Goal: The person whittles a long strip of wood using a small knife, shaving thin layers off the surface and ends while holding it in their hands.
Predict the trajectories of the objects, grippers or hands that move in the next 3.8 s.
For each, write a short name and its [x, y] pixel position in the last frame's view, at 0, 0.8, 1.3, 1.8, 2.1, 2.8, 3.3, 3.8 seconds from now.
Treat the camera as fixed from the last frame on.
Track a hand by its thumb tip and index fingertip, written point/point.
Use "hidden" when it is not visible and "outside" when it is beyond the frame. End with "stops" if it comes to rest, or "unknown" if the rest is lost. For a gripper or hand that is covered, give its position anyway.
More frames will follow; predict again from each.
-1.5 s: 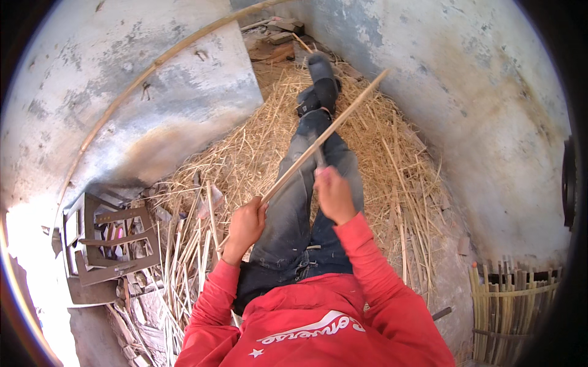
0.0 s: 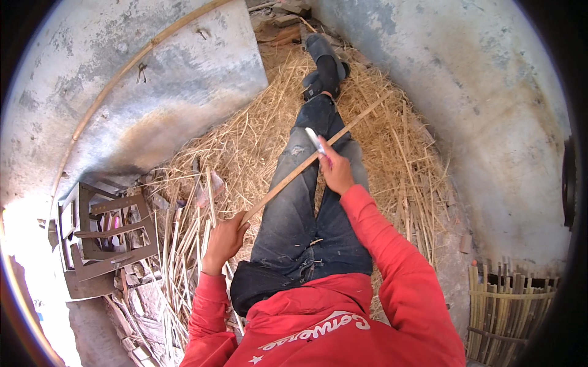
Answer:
long wooden strip: [303, 166] [309, 156] [309, 152] [310, 148] [308, 144] [313, 144] [315, 140] [310, 144]
small knife: [318, 145] [314, 142] [300, 166] [291, 175] [336, 115] [291, 163] [280, 181] [319, 124]
left hand: [248, 225]/[244, 214] [248, 221]/[247, 222] [251, 223]/[251, 224] [252, 226]/[255, 231] [250, 222]/[249, 227] [257, 213]/[256, 219] [262, 213]/[262, 224] [255, 211]/[249, 219]
right hand: [321, 155]/[320, 140] [318, 147]/[317, 133] [307, 172]/[302, 156] [305, 177]/[297, 161] [338, 123]/[336, 107] [300, 171]/[291, 153] [296, 186]/[284, 174] [327, 133]/[323, 118]

